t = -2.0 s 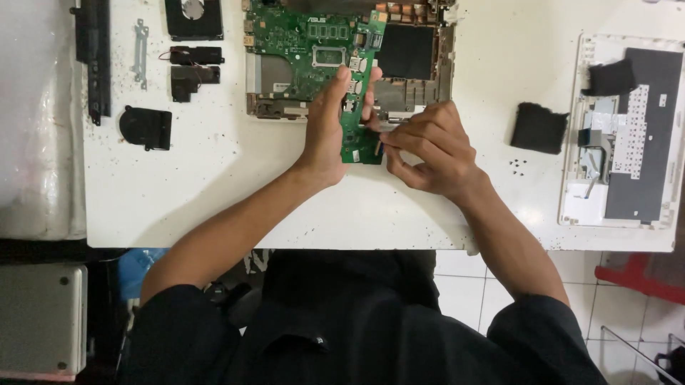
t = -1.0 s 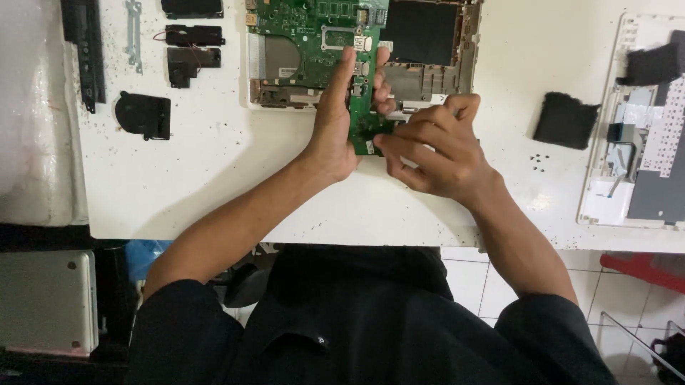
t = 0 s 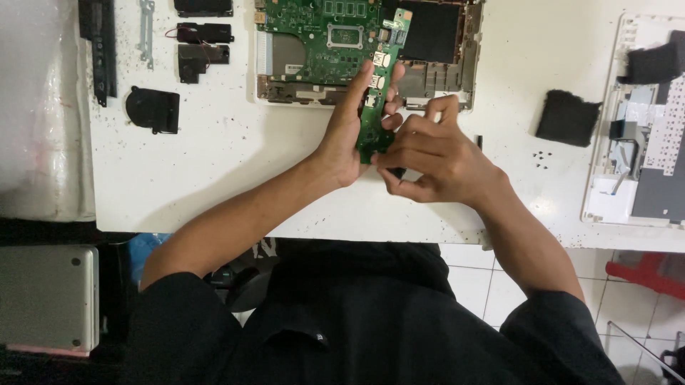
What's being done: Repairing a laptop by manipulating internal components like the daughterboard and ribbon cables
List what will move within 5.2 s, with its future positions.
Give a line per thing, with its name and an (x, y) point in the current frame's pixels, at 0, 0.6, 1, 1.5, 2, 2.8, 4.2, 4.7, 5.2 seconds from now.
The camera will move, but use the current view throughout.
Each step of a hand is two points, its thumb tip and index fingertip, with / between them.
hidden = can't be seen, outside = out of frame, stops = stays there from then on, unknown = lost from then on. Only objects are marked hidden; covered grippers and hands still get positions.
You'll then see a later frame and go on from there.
green daughterboard with ribbon cable: (377, 98) (375, 96) (368, 88) (367, 80) (425, 133) (418, 166) (383, 143) stops
small black cleaning tool: (395, 170) (404, 160) (409, 161) (437, 81) (489, 45) (458, 45) (448, 126) (452, 118) (468, 100)
left hand: (369, 63)/(405, 72) (364, 65)/(397, 77) (358, 54)/(394, 57) (341, 57)/(388, 54) (413, 147)/(422, 112) (434, 206)/(447, 139) (429, 156)/(410, 89) (425, 153)/(408, 90) (426, 149)/(405, 88)
right hand: (380, 155)/(384, 158) (386, 155)/(389, 163) (389, 157)/(390, 159) (437, 82)/(429, 78) (503, 46)/(492, 38) (464, 44)/(452, 37) (426, 122)/(428, 126) (434, 106)/(429, 109) (445, 91)/(438, 94)

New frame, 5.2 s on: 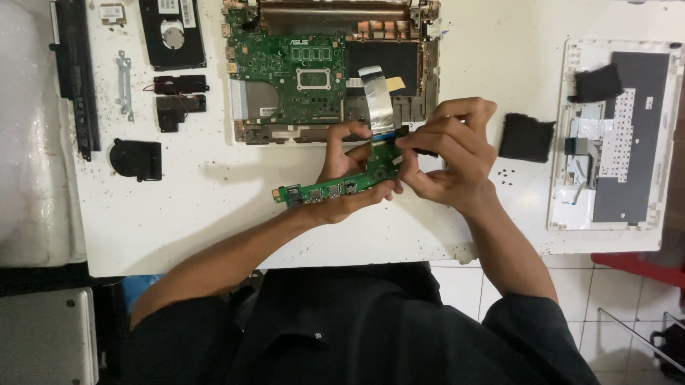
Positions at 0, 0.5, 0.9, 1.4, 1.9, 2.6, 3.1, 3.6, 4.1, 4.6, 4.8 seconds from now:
small black cleaning tool: (420, 151) (425, 153) (396, 172) (397, 165) (397, 151) (406, 174) (416, 165) (422, 148) (412, 153) (416, 152) (432, 148)
left hand: (391, 189)/(367, 135) (390, 189)/(364, 132) (388, 190)/(364, 131) (391, 190)/(365, 130) (389, 188)/(361, 130) (387, 187)/(358, 130) (389, 182)/(355, 128) (388, 177)/(351, 120) (387, 177)/(353, 125) (393, 185)/(360, 130) (395, 189)/(367, 140)
right hand: (399, 144)/(393, 146) (404, 147)/(398, 153) (386, 162)/(383, 164) (387, 161)/(382, 159) (393, 156)/(386, 159) (397, 158)/(394, 167) (396, 169)/(399, 173) (398, 153)/(397, 155) (396, 158)/(396, 160) (404, 149)/(403, 151) (412, 147)/(410, 147)

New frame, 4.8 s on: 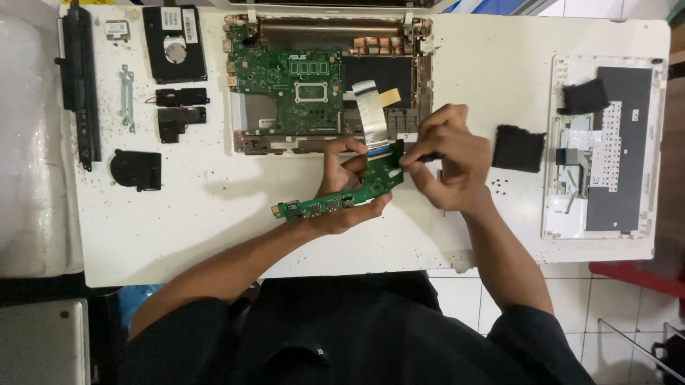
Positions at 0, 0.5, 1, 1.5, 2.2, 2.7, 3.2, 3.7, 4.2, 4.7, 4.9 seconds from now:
green daughterboard with ribbon cable: (348, 197) (340, 200) (338, 189) (326, 185) (339, 214) (331, 209) (326, 195) (321, 186) (321, 186) (328, 185) (330, 184)
small black cleaning tool: (425, 158) (429, 135) (419, 129) (393, 169) (413, 161) (402, 169) (417, 149) (405, 163) (403, 162) (406, 155) (406, 150)
left hand: (390, 198)/(362, 150) (392, 202)/(359, 147) (387, 199)/(360, 140) (368, 188)/(350, 137) (378, 201)/(368, 171) (374, 196)/(358, 170) (376, 187)/(351, 156) (362, 176)/(349, 137) (363, 178)/(353, 134) (373, 185)/(352, 132) (381, 192)/(348, 131)
right hand: (405, 157)/(403, 157) (412, 140)/(408, 137) (428, 131)/(407, 123) (395, 178)/(375, 165) (405, 170)/(386, 166) (402, 172)/(384, 167) (412, 159)/(396, 149) (388, 163)/(382, 162) (392, 161)/(387, 162) (394, 157)/(388, 158) (395, 157)/(393, 159)

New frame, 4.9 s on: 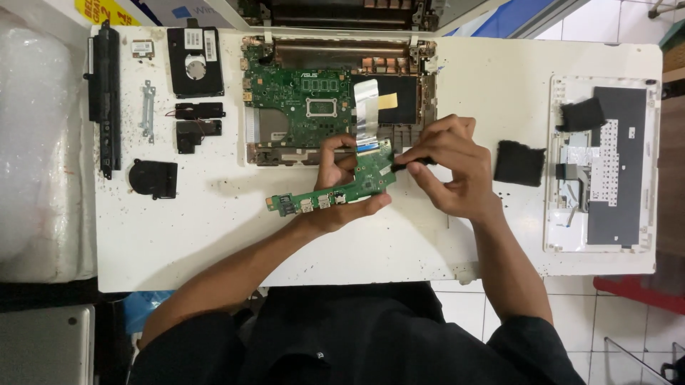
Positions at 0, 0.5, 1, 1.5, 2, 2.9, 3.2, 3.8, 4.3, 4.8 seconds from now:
green daughterboard with ribbon cable: (340, 194) (348, 195) (348, 193) (349, 193) (352, 197) (352, 196) (351, 196) (357, 201) (348, 200) (342, 202)
small black cleaning tool: (413, 163) (412, 175) (413, 167) (415, 162) (401, 194) (394, 180) (395, 170) (393, 191) (375, 205) (365, 217)
left hand: (388, 202)/(358, 145) (392, 199)/(362, 148) (391, 197)/(361, 148) (392, 199)/(363, 148) (393, 204)/(369, 152) (396, 206)/(374, 152) (395, 203)/(373, 153) (397, 206)/(381, 151) (387, 216)/(377, 150) (374, 216)/(368, 147)
right hand: (403, 169)/(401, 170) (401, 173)/(400, 174) (397, 167)/(397, 167) (402, 160)/(398, 158) (384, 189)/(383, 189) (382, 176)/(380, 179) (386, 174)/(379, 175) (374, 193)/(369, 193) (352, 207)/(348, 204) (342, 210)/(337, 211)

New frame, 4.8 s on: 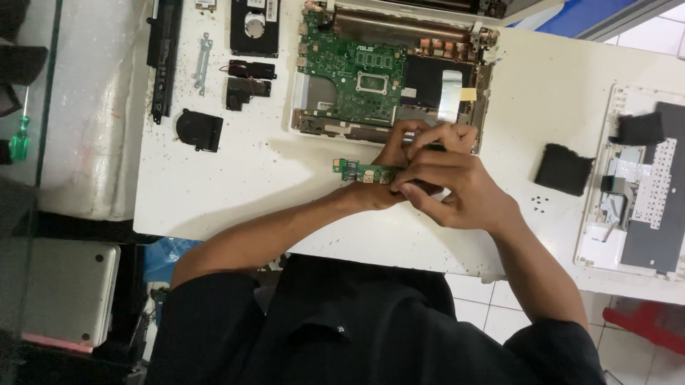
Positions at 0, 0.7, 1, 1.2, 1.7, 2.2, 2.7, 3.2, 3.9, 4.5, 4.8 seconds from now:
green daughterboard with ribbon cable: (391, 174) (365, 167) (379, 162) (368, 156) (368, 162) (354, 158) (360, 163) (383, 161) (385, 163) (386, 163) (378, 164)
small black cleaning tool: (421, 187) (388, 177) (388, 160) (377, 156) (355, 138) (366, 171) hidden hidden (347, 178) (351, 175) (375, 189)
left hand: (422, 192)/(425, 123) (335, 123)/(364, 97) (307, 119)/(331, 107) (311, 119)/(333, 112) (345, 108)/(363, 107) (386, 118)/(389, 118) (429, 160)/(426, 134) (427, 170)/(420, 127) (435, 179)/(418, 128) (437, 168)/(426, 129) (429, 164)/(429, 128)
right hand: (399, 177)/(392, 178) (364, 177)/(361, 175) (357, 163)/(357, 157) (348, 159)/(345, 155) (332, 148)/(333, 142) (345, 176)/(339, 170) (350, 204)/(349, 196) (349, 198)/(346, 195) (348, 201)/(345, 196) (351, 189)/(346, 180) (355, 185)/(349, 178)

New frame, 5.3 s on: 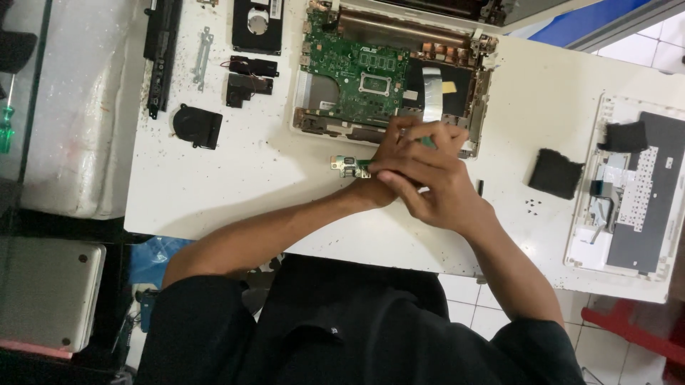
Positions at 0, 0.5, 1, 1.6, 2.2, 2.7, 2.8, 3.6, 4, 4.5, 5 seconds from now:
green daughterboard with ribbon cable: (369, 168) (376, 169) (387, 168) (400, 169) (403, 173) (401, 170) (402, 171) (404, 173) (408, 180) stops
small black cleaning tool: (399, 176) (398, 171) (420, 178) (436, 169) (449, 167) (446, 173) (448, 176) (461, 169) (470, 165) (473, 173) (476, 183)
left hand: (436, 177)/(427, 123) (434, 177)/(425, 131) (438, 184)/(428, 131) (439, 185)/(431, 132) (443, 185)/(431, 136) (442, 183)/(429, 135) (443, 183)/(429, 134) (449, 182)/(430, 138) (450, 191)/(435, 145) stops
right hand: (376, 177)/(369, 168) (385, 171)/(377, 167) (399, 175)/(397, 172) (417, 169)/(415, 167) (430, 169)/(425, 168) (431, 174)/(427, 172) (433, 174)/(428, 173) (448, 167)/(442, 166) (452, 166)/(451, 168) (454, 176)/(451, 175) (458, 177)/(458, 177)

